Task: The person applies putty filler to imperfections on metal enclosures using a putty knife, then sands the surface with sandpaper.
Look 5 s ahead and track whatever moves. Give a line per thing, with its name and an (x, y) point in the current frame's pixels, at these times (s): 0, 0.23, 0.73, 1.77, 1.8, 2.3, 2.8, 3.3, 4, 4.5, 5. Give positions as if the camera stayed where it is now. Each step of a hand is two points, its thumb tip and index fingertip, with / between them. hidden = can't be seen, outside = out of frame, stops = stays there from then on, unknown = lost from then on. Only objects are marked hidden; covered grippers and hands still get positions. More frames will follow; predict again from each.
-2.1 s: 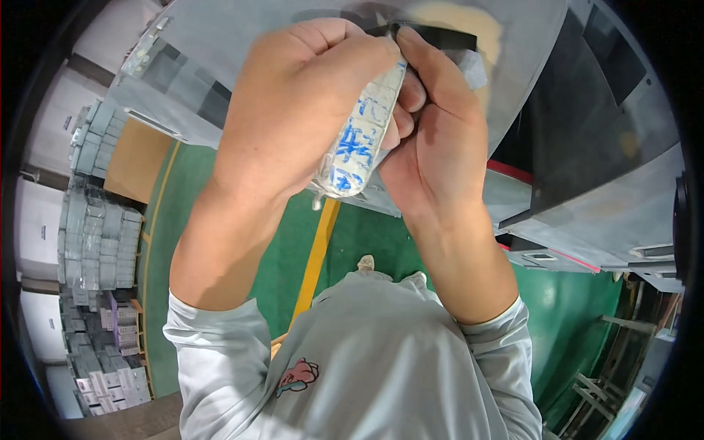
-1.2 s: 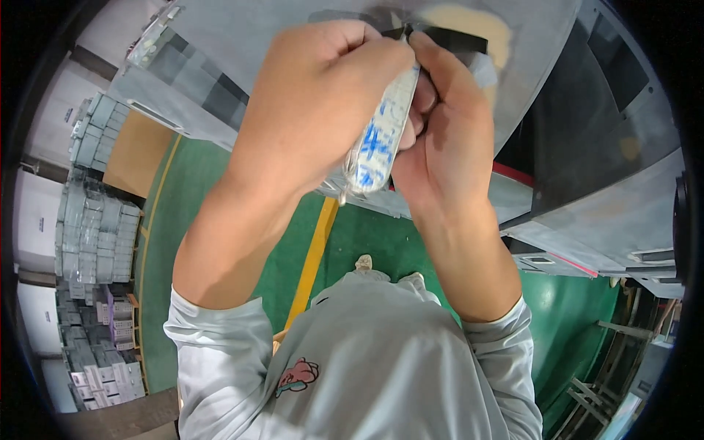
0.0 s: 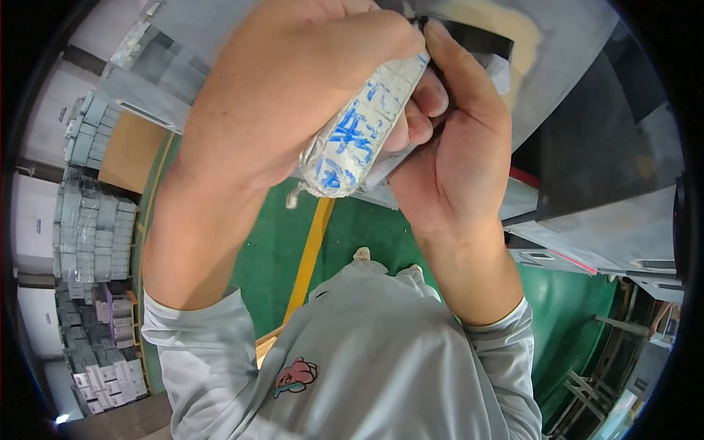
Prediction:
scraper knife with white and blue taped handle: (365, 119) (394, 141) (382, 147) (370, 135) (367, 135) (395, 118) (438, 130) (415, 126) (407, 119) (382, 104) (400, 145)
folded gray sandpaper: (495, 75) (508, 128) (444, 241) (453, 156) (456, 146) (496, 105) (524, 78) (511, 66) (514, 68) (517, 54) (523, 104)
left hand: (416, 29)/(417, 71) (426, 41)/(423, 83) (382, 122)/(376, 138) (342, 147)/(355, 123) (342, 150)/(353, 124) (420, 93)/(394, 151) (445, 97)/(403, 174) (424, 86)/(385, 166) (407, 82)/(397, 149) (365, 62)/(407, 125) (389, 82)/(414, 165)
right hand: (448, 28)/(448, 102) (474, 76)/(443, 115) (420, 225)/(420, 233) (401, 139)/(389, 132) (408, 115)/(385, 115) (450, 64)/(423, 74) (471, 56)/(447, 61) (468, 49)/(438, 61) (460, 43)/(433, 73) (461, 31)/(436, 70) (462, 57)/(440, 94)

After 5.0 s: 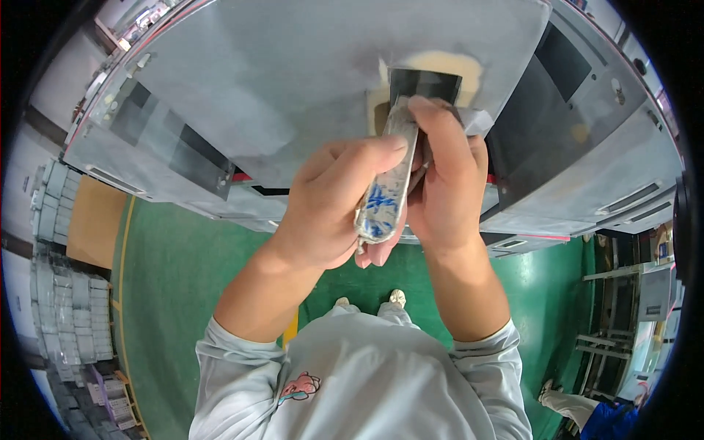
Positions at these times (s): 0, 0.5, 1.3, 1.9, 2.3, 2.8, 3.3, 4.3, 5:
scraper knife with white and blue taped handle: (389, 176) (300, 238) (272, 253) (250, 259) (258, 252) (250, 251) (251, 255) (239, 253) (341, 248)
folded gray sandpaper: (474, 123) (415, 200) (375, 140) (428, 141) (448, 141) (446, 136) (458, 142) (409, 148) (370, 269)
left hand: (376, 127)/(404, 189) (309, 255)/(319, 267) (287, 259)/(295, 270) (253, 259)/(262, 274) (260, 257)/(258, 272) (251, 256)/(255, 273) (251, 259)/(254, 275) (236, 249)/(254, 270) (347, 249)/(357, 257)
right hand: (423, 97)/(411, 129) (421, 190)/(394, 189) (380, 161)/(389, 141) (436, 95)/(421, 82) (454, 93)/(435, 81) (450, 94)/(436, 78) (454, 96)/(441, 86) (418, 91)/(400, 79) (372, 246)/(367, 241)

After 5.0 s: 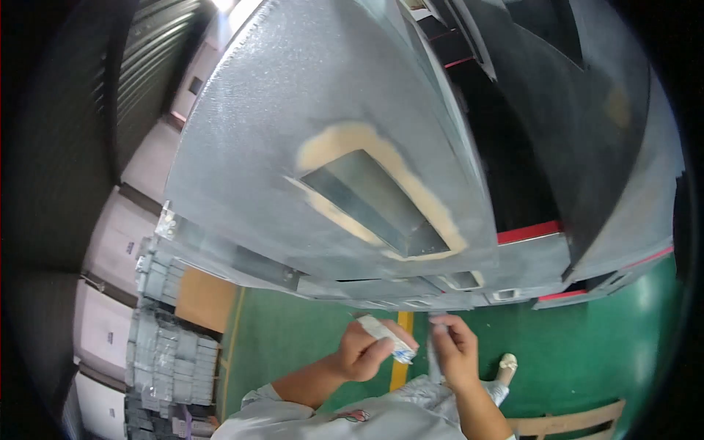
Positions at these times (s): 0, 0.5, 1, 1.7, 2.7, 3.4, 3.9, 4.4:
scraper knife with white and blue taped handle: (385, 338) (418, 343) (390, 345) (373, 367) (370, 354) (355, 364) (384, 341) (492, 349)
folded gray sandpaper: (435, 352) (456, 339) (435, 343) (497, 255) (460, 209) (480, 248) (441, 311) (472, 363)
left hand: (390, 339)/(406, 345) (420, 349)/(426, 350) (391, 355)/(395, 358) (383, 369)/(382, 371) (371, 362)/(370, 365) (356, 372)/(358, 374) (385, 352)/(372, 354) (457, 373)/(461, 362)
right hand: (438, 328)/(432, 322) (461, 322)/(471, 305) (440, 331)/(444, 321) (484, 255)/(495, 223) (453, 206)/(476, 239) (473, 255)/(490, 272) (436, 333)/(448, 317) (480, 362)/(479, 357)

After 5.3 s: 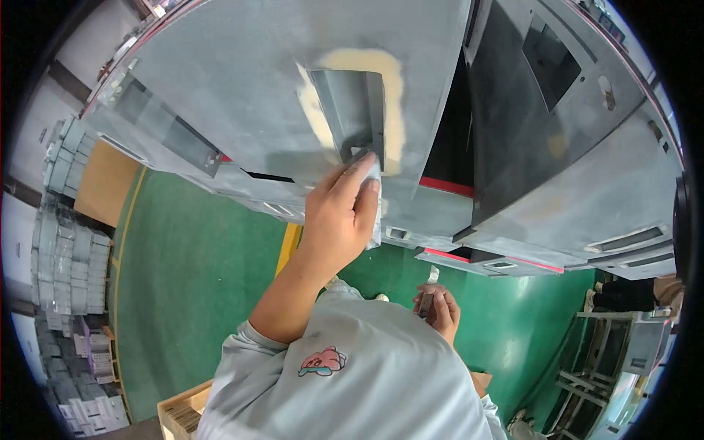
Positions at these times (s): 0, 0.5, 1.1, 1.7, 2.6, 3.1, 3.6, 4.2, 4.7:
scraper knife with white and blue taped handle: (429, 291) (446, 288) (438, 288) (430, 284) (424, 290) (429, 288) stops
folded gray sandpaper: (374, 203) (363, 219) (375, 216) (364, 209) (357, 234) (356, 223) (350, 162) (342, 151) (360, 152)
left hand: (372, 182)/(371, 160) (365, 180)/(369, 172) (375, 192)/(386, 175) (353, 183)/(360, 167) (359, 201)/(366, 186) (348, 205)/(357, 183) (331, 180)/(338, 161) (326, 160)/(344, 140) (351, 177)/(359, 155)
right hand: (438, 293)/(423, 291) (459, 286)/(444, 283) (447, 287)/(432, 287) (431, 287)/(422, 284) (426, 293)/(418, 293) (430, 291)/(424, 292) stops

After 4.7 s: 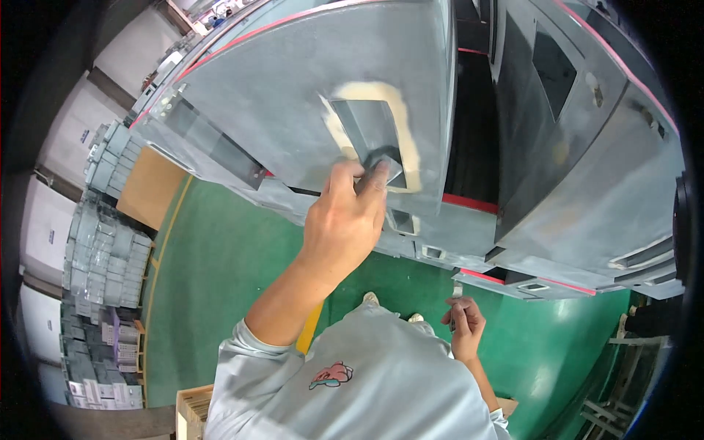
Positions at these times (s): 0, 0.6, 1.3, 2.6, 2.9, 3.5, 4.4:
scraper knife with white and blue taped handle: (455, 300) (466, 303) (475, 324) (467, 351) (461, 334) (470, 308) (462, 292)
folded gray sandpaper: (385, 170) (326, 129) (291, 121) (416, 315) (419, 312) (428, 291) (448, 302)
left hand: (377, 193)/(383, 173) (328, 153)/(341, 133) (278, 134)/(290, 114) (417, 322)/(417, 309) (421, 321)/(420, 314) (430, 298)/(424, 296) (446, 306)/(445, 303)
right hand: (457, 305)/(450, 308) (463, 311)/(457, 311) (474, 326)/(468, 325) (463, 352)/(468, 346) (462, 333)/(458, 334) (467, 308)/(464, 311) (456, 291)/(455, 293)

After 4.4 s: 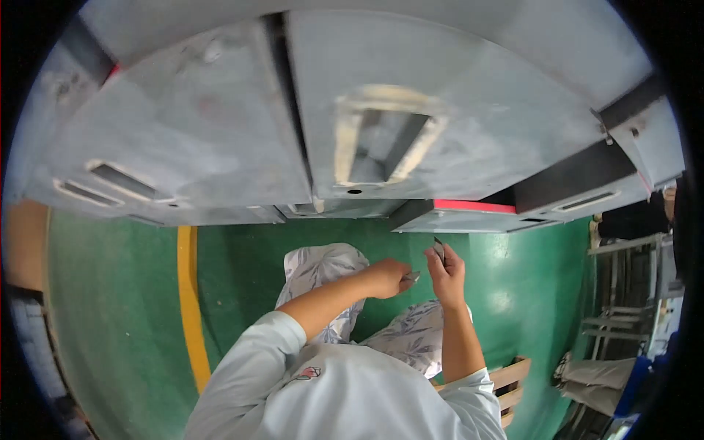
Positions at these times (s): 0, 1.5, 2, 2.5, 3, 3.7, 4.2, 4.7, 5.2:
scraper knife with white and blue taped handle: (440, 252) (420, 214) (435, 265) (443, 262) (474, 276) (525, 213) (532, 207) (541, 207) (547, 201)
folded gray sandpaper: (409, 277) (417, 272) (412, 274) (394, 258) (438, 256) hidden hidden hidden hidden
left hand: (410, 286)/(403, 281) (420, 278)/(414, 273) (414, 279)/(407, 274) (406, 250)/(404, 255) (441, 262)/(435, 265) (473, 307)/(471, 308) (493, 300)/(492, 302) (487, 300)/(486, 302) (486, 298)/(482, 301)
right hand: (428, 253)/(427, 258) (415, 218)/(415, 216) (434, 266)/(437, 274) (442, 267)/(440, 267) (474, 278)/(467, 281) (527, 219)/(525, 217) (534, 210)/(527, 213) (540, 211)/(541, 212) (546, 208)/(540, 211)

